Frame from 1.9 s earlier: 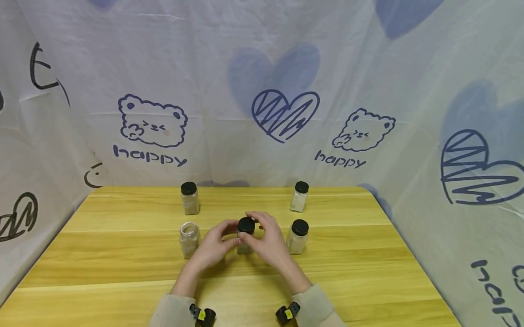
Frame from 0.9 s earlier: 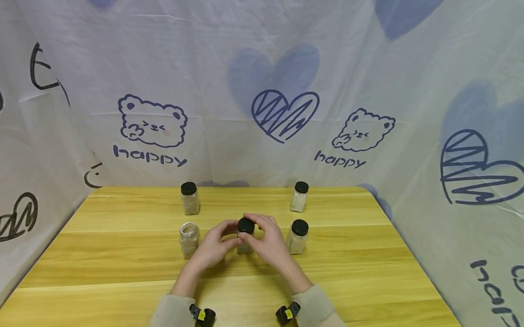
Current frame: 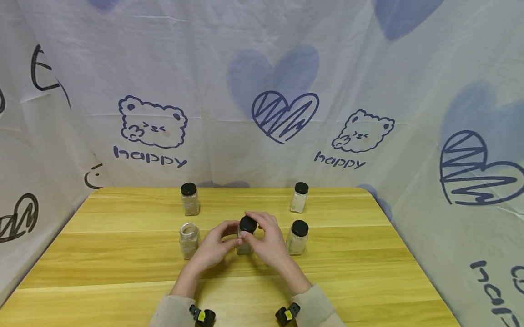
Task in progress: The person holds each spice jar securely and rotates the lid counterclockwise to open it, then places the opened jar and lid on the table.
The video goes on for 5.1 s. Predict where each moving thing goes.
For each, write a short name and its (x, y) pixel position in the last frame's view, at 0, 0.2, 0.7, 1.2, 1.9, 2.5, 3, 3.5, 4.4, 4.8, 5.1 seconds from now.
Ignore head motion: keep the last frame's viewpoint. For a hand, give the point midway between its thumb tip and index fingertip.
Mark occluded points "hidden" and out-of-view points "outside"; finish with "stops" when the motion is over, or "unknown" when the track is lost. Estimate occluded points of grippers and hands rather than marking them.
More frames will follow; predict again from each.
black screw lid with stained liner: (248, 223) (250, 223) (254, 219) (258, 221) (249, 254) (246, 274) (245, 279) (244, 279) (240, 277) stops
right hand: (243, 218) (244, 216) (248, 214) (253, 218) (246, 249) (244, 268) (243, 272) (243, 272) (292, 213) (295, 212) (292, 218)

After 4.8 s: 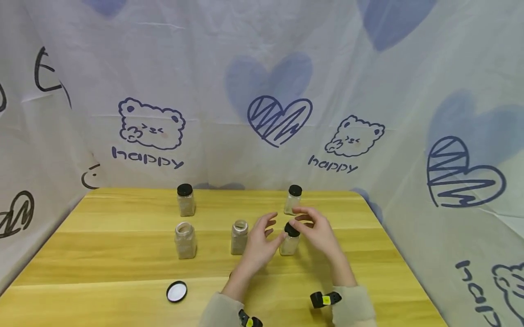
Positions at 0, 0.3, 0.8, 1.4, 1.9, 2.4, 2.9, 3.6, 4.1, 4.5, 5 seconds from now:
left hand: (279, 219) (283, 224) (285, 230) stops
right hand: (288, 212) (285, 219) stops

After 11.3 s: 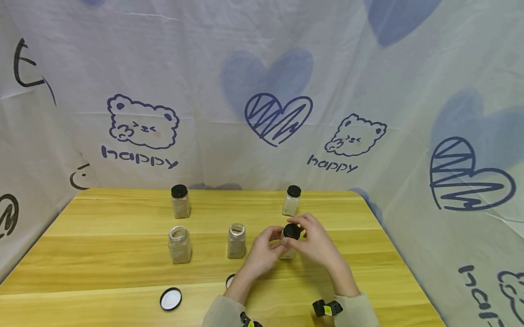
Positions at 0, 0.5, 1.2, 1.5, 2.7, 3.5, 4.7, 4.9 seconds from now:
black screw lid with white liner: (292, 232) (292, 232) (292, 232) (292, 232) (294, 226) (308, 241) (291, 277) (291, 277)
right hand: (283, 226) (283, 226) (283, 227) (283, 227) (287, 222) (300, 236) (286, 271) (287, 272)

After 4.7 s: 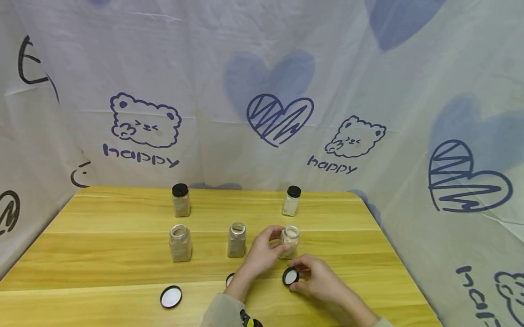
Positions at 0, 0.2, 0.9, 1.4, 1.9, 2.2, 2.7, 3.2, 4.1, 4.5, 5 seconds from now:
left hand: (284, 232) (283, 232) (281, 224) (249, 205) (184, 187) (166, 186) (171, 190) (176, 191) stops
right hand: (286, 271) (286, 271) (288, 260) (277, 226) (246, 187) (225, 168) (203, 171) (181, 176) (182, 189) stops

